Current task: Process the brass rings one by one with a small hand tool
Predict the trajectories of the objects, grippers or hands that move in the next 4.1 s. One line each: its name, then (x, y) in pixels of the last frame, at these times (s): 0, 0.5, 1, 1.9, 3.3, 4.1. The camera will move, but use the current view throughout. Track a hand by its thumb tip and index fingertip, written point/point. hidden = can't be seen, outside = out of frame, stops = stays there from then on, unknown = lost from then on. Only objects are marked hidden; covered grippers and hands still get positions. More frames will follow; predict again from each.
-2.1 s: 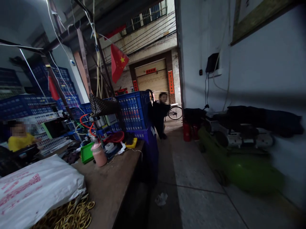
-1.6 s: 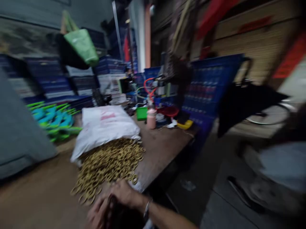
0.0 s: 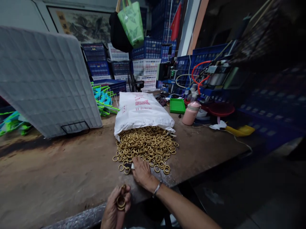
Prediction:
small blade tool with white-wrapped handle: (131, 165) (132, 164) (139, 167) (138, 170) (134, 176) (128, 167)
small bunch of brass rings: (120, 202) (122, 199) hidden hidden hidden (116, 198)
brass ring: hidden hidden (134, 180) (133, 180) (129, 185) hidden
left hand: (123, 186)/(125, 189) (124, 185)/(125, 186) (134, 181)/(135, 177) (132, 179)/(134, 185) (129, 186)/(130, 194) (118, 182)/(118, 183)
right hand: (135, 168)/(133, 162) (137, 167)/(133, 164) (136, 179)/(136, 177) (134, 174)/(135, 180) (141, 181)/(136, 177) (133, 170)/(130, 167)

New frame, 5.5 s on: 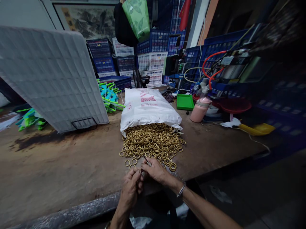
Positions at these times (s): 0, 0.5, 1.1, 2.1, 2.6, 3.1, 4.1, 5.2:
small blade tool with white-wrapped handle: (147, 162) (147, 160) (144, 164) (135, 161) (143, 163) (147, 161) (143, 169) (131, 169)
small bunch of brass rings: hidden hidden hidden (124, 185) hidden hidden hidden (115, 190)
brass ring: (141, 170) (140, 168) (137, 177) hidden hidden hidden hidden hidden
brass ring: (132, 167) (132, 167) (132, 167) (132, 167) (137, 167) (140, 168) (139, 169) hidden
left hand: (141, 170)/(141, 174) (139, 169)/(139, 173) (137, 175)/(137, 180) (127, 172)/(128, 175) (138, 168)/(138, 172) (141, 170)/(141, 171) (137, 169)/(138, 175) (117, 177)/(118, 177)
right hand: (143, 165)/(144, 168) (143, 163)/(141, 167) (150, 170)/(145, 167) (141, 165)/(137, 160) (140, 164)/(139, 166) (142, 163)/(143, 168) (148, 174)/(143, 174) (135, 172)/(132, 164)

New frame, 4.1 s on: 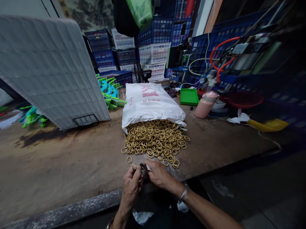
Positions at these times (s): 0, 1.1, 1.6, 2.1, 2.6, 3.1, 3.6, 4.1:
small blade tool with white-wrapped handle: (146, 167) (134, 166) (144, 160) (148, 159) (146, 160) (146, 169) (144, 169) (141, 160)
small bunch of brass rings: hidden (118, 187) (132, 185) (134, 185) (136, 186) (138, 186) hidden hidden
brass ring: hidden hidden (138, 166) (142, 170) (142, 168) (140, 168) (138, 169) (153, 187)
left hand: (140, 167)/(140, 173) (119, 175)/(120, 175) (133, 170)/(133, 169) (142, 169)/(142, 171) (141, 168)/(143, 175) (139, 168)/(139, 172) (139, 169)/(139, 173) (151, 190)/(151, 197)
right hand: (151, 172)/(146, 171) (137, 169)/(134, 161) (142, 165)/(141, 165) (143, 163)/(145, 168) (142, 162)/(143, 171) (147, 171)/(145, 172) (149, 173)/(144, 171) (146, 164)/(143, 162)

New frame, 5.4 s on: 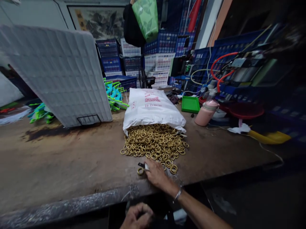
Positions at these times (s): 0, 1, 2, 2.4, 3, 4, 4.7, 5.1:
small blade tool with white-wrapped handle: (144, 166) (143, 176) (153, 177) (149, 184) (148, 185) (158, 171) (155, 173) (155, 175)
brass ring: (140, 171) (140, 180) (145, 184) (143, 183) (144, 185) (146, 194) hidden hidden
right hand: (148, 170)/(144, 168) (144, 181)/(141, 179) (147, 177)/(147, 185) (151, 189)/(146, 187) (154, 192)/(147, 186) (164, 175)/(160, 171) (149, 174)/(151, 181) (150, 174)/(150, 180)

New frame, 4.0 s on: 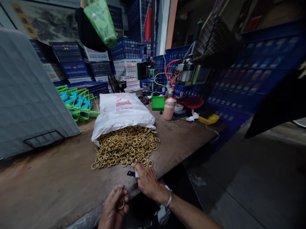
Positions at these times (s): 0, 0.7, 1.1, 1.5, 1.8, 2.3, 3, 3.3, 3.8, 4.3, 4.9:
small blade tool with white-wrapped handle: (133, 174) (128, 177) (128, 179) (127, 184) (126, 186) (125, 189) (143, 159) (140, 160) (124, 168) (122, 169) (119, 178)
brass ring: (120, 204) hidden hidden hidden hidden hidden (116, 209) (118, 207) hidden hidden hidden
brass ring: hidden (121, 187) (121, 186) (119, 187) (118, 188) (117, 192) (118, 197) (119, 200) hidden hidden hidden
brass ring: hidden hidden hidden hidden hidden hidden hidden hidden (116, 174) (115, 176) (112, 180)
left hand: (123, 188)/(123, 186) (122, 188)/(124, 190) (121, 187)/(123, 196) (118, 187)/(119, 194) (118, 187)/(119, 195) (118, 191)/(120, 201) (118, 191)/(120, 188) (119, 188)/(120, 190) (116, 176)/(117, 177) (115, 176)/(116, 180) (114, 176)/(114, 181)
right hand: (140, 175)/(136, 173) (122, 181)/(125, 187) (124, 180)/(125, 186) (130, 186)/(125, 187) (132, 190)/(124, 188) (133, 192)/(126, 188) (145, 163)/(144, 159) (145, 162)/(141, 161) (119, 171)/(120, 174) (117, 172)/(119, 175) (125, 180)/(120, 180)

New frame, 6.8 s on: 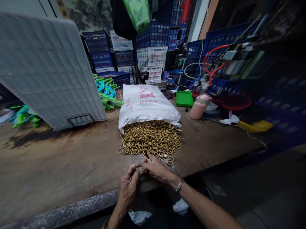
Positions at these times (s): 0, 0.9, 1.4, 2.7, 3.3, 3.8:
small blade tool with white-wrapped handle: (148, 158) (146, 158) (142, 169) (144, 154) (142, 165) (141, 160)
brass ring: hidden hidden hidden (138, 161) (134, 168) (135, 168)
left hand: (139, 171)/(139, 165) (139, 168)/(140, 175) (140, 167)/(139, 174) (132, 164)/(131, 160) (135, 170)/(136, 170) (135, 168)/(136, 174)
right hand: (143, 165)/(144, 166) (143, 161)/(143, 168) (148, 173)/(142, 170) (139, 159)/(139, 162) (135, 166)/(137, 169) (136, 162)/(138, 169)

